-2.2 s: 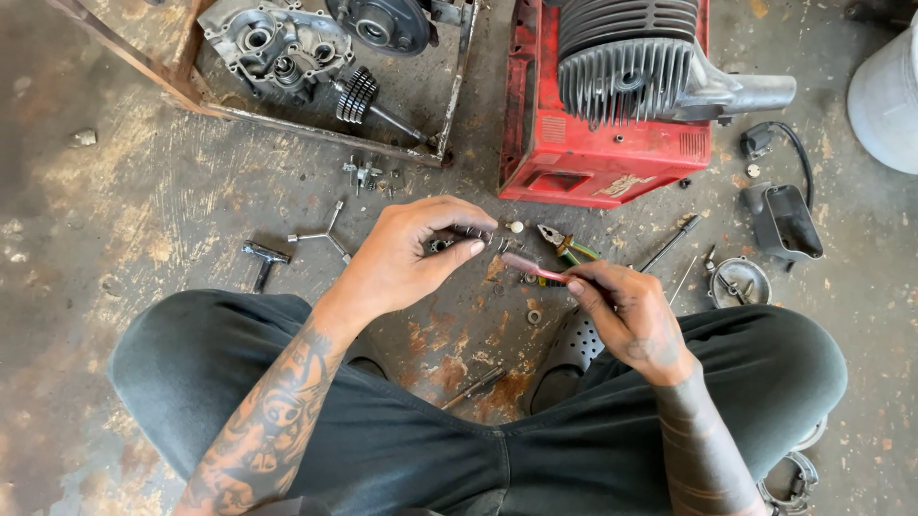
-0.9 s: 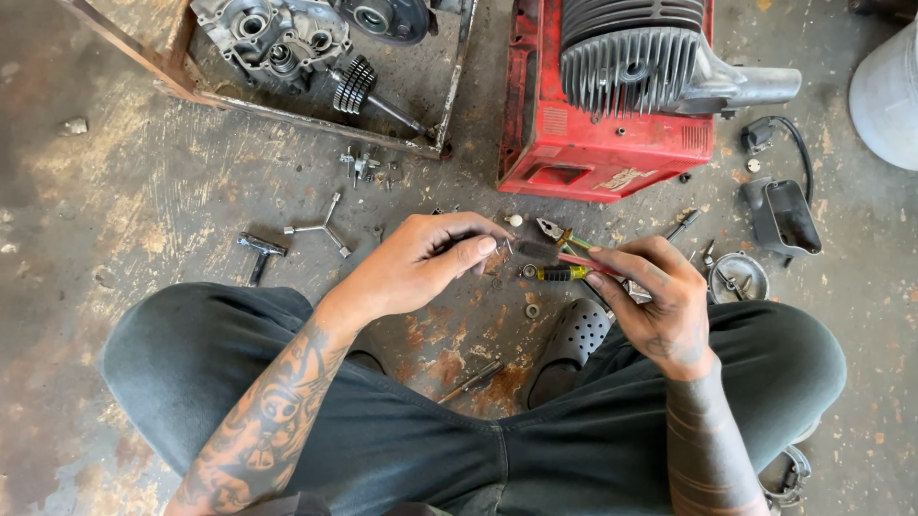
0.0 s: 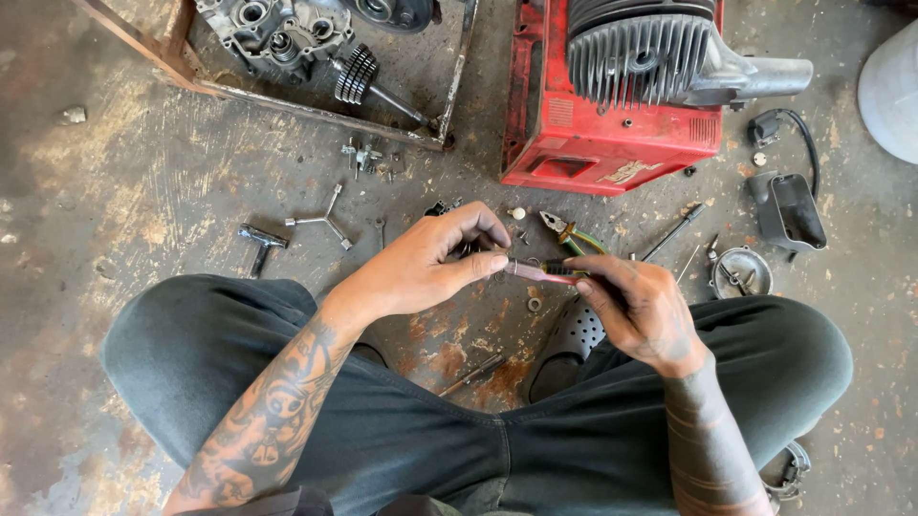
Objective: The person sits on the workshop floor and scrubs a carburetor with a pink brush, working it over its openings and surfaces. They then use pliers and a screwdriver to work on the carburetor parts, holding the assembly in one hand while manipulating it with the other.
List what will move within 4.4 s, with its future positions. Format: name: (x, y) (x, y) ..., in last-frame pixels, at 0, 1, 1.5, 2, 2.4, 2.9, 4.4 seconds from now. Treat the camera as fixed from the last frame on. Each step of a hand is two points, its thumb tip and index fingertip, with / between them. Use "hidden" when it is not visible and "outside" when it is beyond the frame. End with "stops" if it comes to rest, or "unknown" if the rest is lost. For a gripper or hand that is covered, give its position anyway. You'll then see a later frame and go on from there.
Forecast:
metal coil spring: (498, 258) (502, 249) (507, 252) (511, 254) (519, 251) stops
left hand: (502, 256)/(504, 252) (496, 259)/(507, 243) (496, 266)/(504, 244) (495, 257)/(516, 239) stops
right hand: (588, 283)/(575, 263) (577, 288)/(584, 271) (579, 288)/(581, 270) (577, 288)/(588, 268) (575, 298)/(587, 265) (578, 296)/(583, 270) (581, 282)/(580, 273)

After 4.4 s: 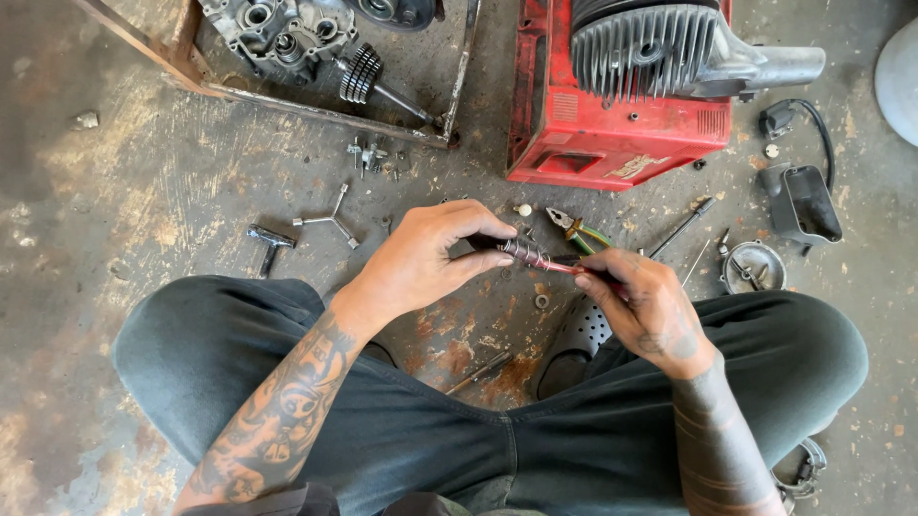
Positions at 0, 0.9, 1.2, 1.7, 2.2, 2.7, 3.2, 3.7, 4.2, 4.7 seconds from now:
metal coil spring: (522, 252) (511, 254) (516, 259) (525, 264) (525, 258) (527, 264) (523, 270) (512, 260) (521, 241) (527, 234)
left hand: (503, 259)/(512, 237) (506, 262)/(520, 246) (510, 270)/(529, 247) (522, 267)/(528, 253) (518, 266)/(529, 243) (513, 270)/(522, 252) (518, 277)/(517, 257) (517, 277)/(521, 242) (535, 261)/(530, 234) (534, 261)/(531, 233)
right hand: (582, 279)/(581, 270) (572, 283)/(567, 267) (578, 284)/(571, 260) (576, 302)/(579, 277) (575, 284)/(573, 266) (574, 292)/(566, 268) (570, 289)/(570, 273) (575, 283)/(573, 271) (571, 282)/(593, 269) (565, 276)/(590, 265)

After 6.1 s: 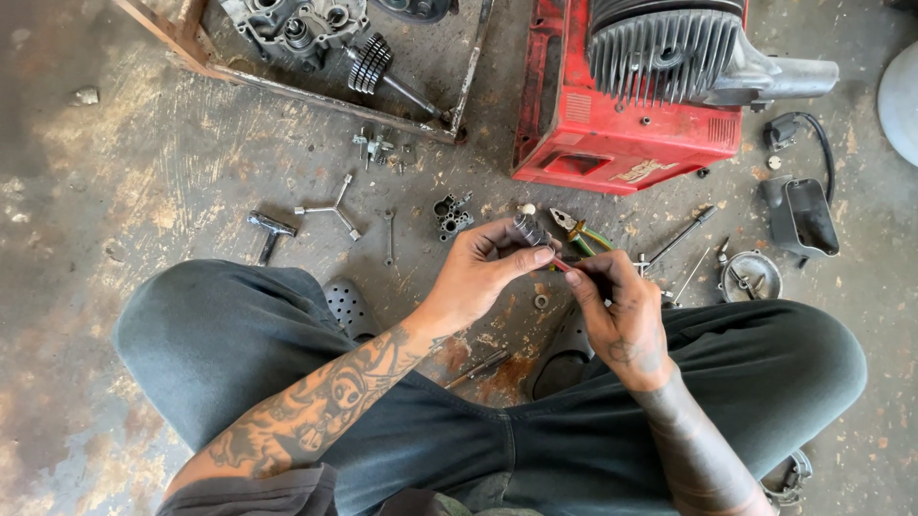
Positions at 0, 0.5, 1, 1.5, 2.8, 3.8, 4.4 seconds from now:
left hand: (551, 257)/(548, 242) (554, 257)/(550, 244) (557, 254)/(559, 245) (553, 248)/(548, 245) (554, 249)/(561, 234) (540, 226)/(538, 213) (533, 219)/(539, 203)
right hand: (572, 274)/(583, 270) (570, 272)/(581, 265) (579, 267)/(569, 273) (551, 283)/(576, 269) (562, 273)/(574, 265) (568, 274)/(582, 263) (572, 271)/(577, 264)

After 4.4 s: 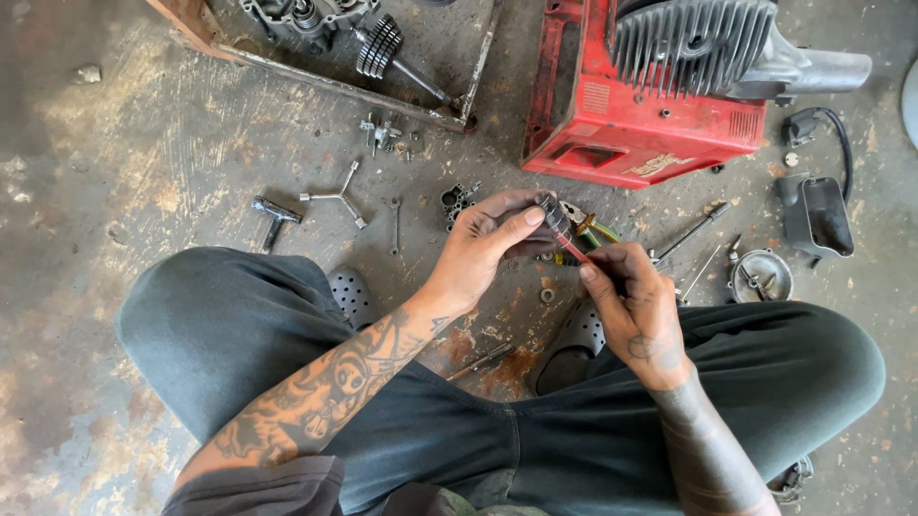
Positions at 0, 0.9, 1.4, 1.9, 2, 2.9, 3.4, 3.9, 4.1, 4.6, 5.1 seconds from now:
pink toothbrush: (579, 255) (579, 267) (572, 269) (569, 267) (569, 266) (568, 247) (558, 253) (552, 249) (555, 249) stops
metal coil spring: (555, 215) (548, 226) (542, 229) (540, 228) (540, 224) (528, 207) (526, 207) (516, 199) (524, 197) (531, 195) (522, 199)
left hand: (546, 214)/(552, 197) (572, 254)/(566, 239) (571, 248)/(573, 222) (568, 246)/(573, 225) (565, 244)/(572, 227) (555, 234)/(569, 216) (556, 231)/(564, 211) (547, 218)/(559, 205) (550, 225)/(561, 211) (554, 219)/(556, 201) (549, 219)/(557, 203)
right hand: (583, 268)/(588, 260) (565, 271)/(590, 263) (562, 270)/(580, 267) (557, 277)/(577, 267) (563, 279)/(577, 266) (584, 272)/(589, 272) (563, 273)/(570, 256) (568, 275)/(572, 269) (582, 266)/(570, 277) (586, 264)/(575, 269) (571, 265)/(583, 249)

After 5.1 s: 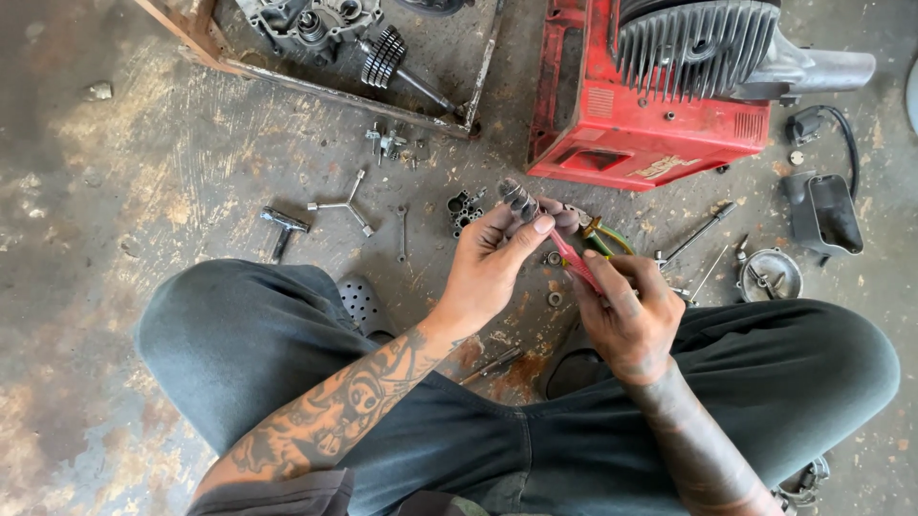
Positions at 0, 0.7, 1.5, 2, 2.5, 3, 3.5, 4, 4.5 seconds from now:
right hand: (575, 268)/(586, 252) (584, 267)/(582, 263) (574, 256)/(586, 242) (573, 268)/(556, 274) (572, 258)/(589, 244) (586, 258)/(571, 284) (570, 264)/(576, 253) (568, 268)/(581, 255) (555, 270)/(573, 243)

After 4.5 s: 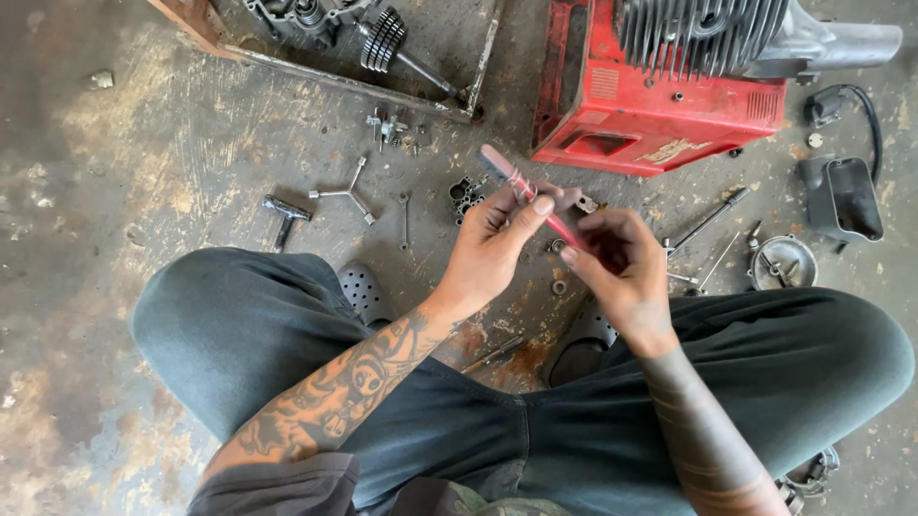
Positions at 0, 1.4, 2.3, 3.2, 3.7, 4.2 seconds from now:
pink toothbrush: (556, 225) (553, 225) (711, 214) (617, 293) (626, 304) (629, 308)
metal coil spring: (522, 188) (546, 216) hidden (328, 132) (354, 125) (362, 128)
left hand: (554, 204)/(568, 194) (574, 237)/(580, 224) (511, 307)/(545, 310) (336, 142)/(343, 138) (360, 132)/(359, 122) (356, 144)/(360, 112)
right hand: (559, 258)/(578, 230) (581, 235)/(571, 247) (746, 192)/(727, 199) (611, 273)/(607, 268) (619, 286)/(616, 282) (624, 291)/(620, 287)

